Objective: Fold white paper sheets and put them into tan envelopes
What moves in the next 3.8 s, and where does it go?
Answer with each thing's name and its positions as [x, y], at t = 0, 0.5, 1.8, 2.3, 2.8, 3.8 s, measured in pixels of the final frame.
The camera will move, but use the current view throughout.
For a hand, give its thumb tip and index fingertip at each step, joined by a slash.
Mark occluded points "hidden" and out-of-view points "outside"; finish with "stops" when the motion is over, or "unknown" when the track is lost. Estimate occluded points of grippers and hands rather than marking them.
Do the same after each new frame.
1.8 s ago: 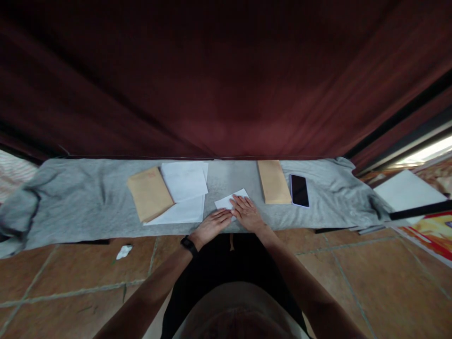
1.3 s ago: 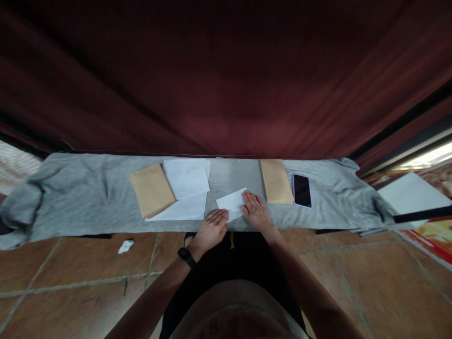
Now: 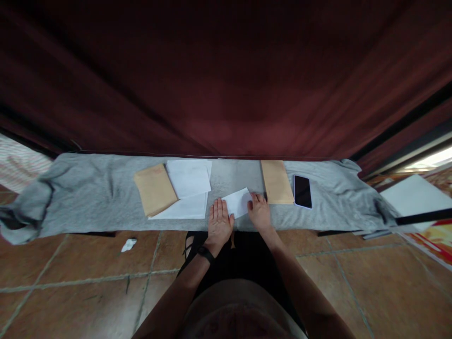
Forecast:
left hand: [231, 216]/[224, 201] [235, 213]/[231, 199] [161, 204]/[143, 201] [163, 205]/[146, 205] [163, 204]/[142, 206] unknown
right hand: [250, 202]/[250, 194] [257, 200]/[255, 203] [243, 213]/[243, 200] [243, 213]/[243, 200] unknown

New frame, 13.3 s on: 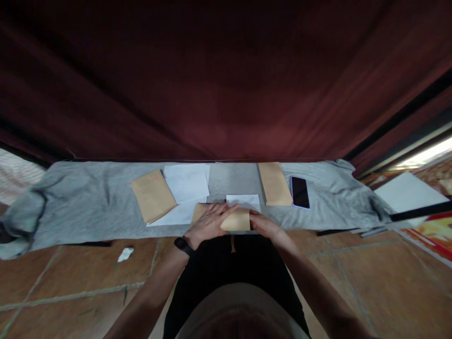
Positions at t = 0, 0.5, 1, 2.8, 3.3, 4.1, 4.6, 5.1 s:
folded white paper sheet: [244, 202] [244, 202] [243, 207] [246, 210] [242, 212] [244, 215] [243, 219] [243, 211]
tan envelope: [222, 217] [215, 217] [203, 215] [202, 216] [204, 218] [212, 217] stops
left hand: [227, 231]/[237, 206] [221, 227]/[228, 202] [209, 224]/[212, 200] [211, 229]/[213, 203] [214, 231]/[215, 203] [221, 232]/[223, 202] [224, 236]/[228, 204] [225, 234]/[231, 202]

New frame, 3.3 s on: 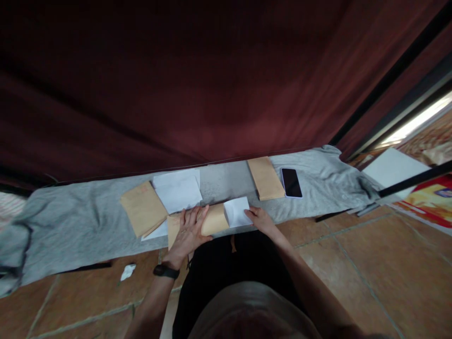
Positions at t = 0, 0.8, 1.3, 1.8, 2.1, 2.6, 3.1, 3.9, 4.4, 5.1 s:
tan envelope: [198, 223] [207, 221] [207, 222] [209, 221] [210, 221] [210, 221] [209, 222] [209, 222] [209, 222] [213, 223]
left hand: [210, 234]/[207, 207] [218, 234]/[215, 205] [221, 238]/[221, 206] [222, 236]/[223, 203] [222, 236]/[224, 204] [222, 234]/[224, 212] [227, 235]/[231, 216] [228, 234]/[235, 215] [230, 234]/[235, 214] [236, 235]/[245, 223]
right hand: [245, 211]/[246, 219] [243, 213]/[242, 219] [242, 217]/[240, 223] [239, 218]/[237, 225] [239, 216]/[236, 220] [239, 216]/[238, 218] [240, 219]/[239, 220] [240, 221]/[240, 221] [241, 225]/[238, 224] [242, 210]/[238, 208]

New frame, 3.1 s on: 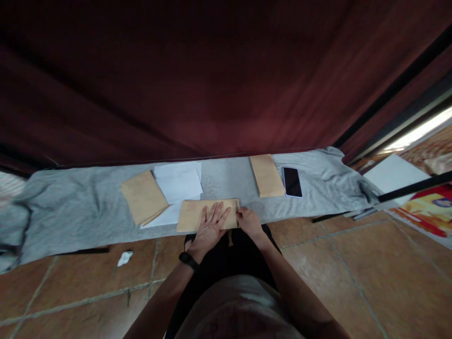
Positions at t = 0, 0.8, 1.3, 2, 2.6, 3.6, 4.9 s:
tan envelope: [208, 215] [208, 215] [208, 215] [212, 216] [238, 193] stops
left hand: [225, 229]/[230, 210] [226, 228]/[234, 210] [228, 228]/[235, 209] [234, 229]/[244, 218] [228, 217]/[231, 203] [225, 215]/[230, 212] [226, 214]/[229, 211]
right hand: [239, 214]/[238, 215] [239, 216]/[238, 217] [239, 220]/[237, 219] [241, 205]/[238, 204] [246, 208]/[249, 209] [248, 211]/[247, 204] [244, 215]/[239, 212]

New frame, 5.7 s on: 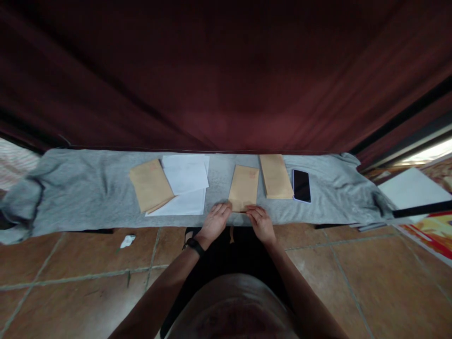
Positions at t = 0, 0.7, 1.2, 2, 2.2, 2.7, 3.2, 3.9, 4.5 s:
left hand: [227, 215]/[234, 211] [243, 178]/[245, 169] [249, 184]/[253, 175] [249, 209]/[257, 202] [248, 209]/[256, 202] [249, 188]/[255, 180] [244, 212]/[251, 202] [235, 214]/[239, 212] [234, 213]/[239, 210]
right hand: [249, 215]/[244, 214] [249, 219]/[245, 216] [249, 219]/[245, 216] [249, 219]/[245, 216] [249, 219]/[245, 215] [249, 218]/[245, 215] [248, 218]/[245, 216] [249, 215]/[246, 213] [239, 223]/[235, 212]

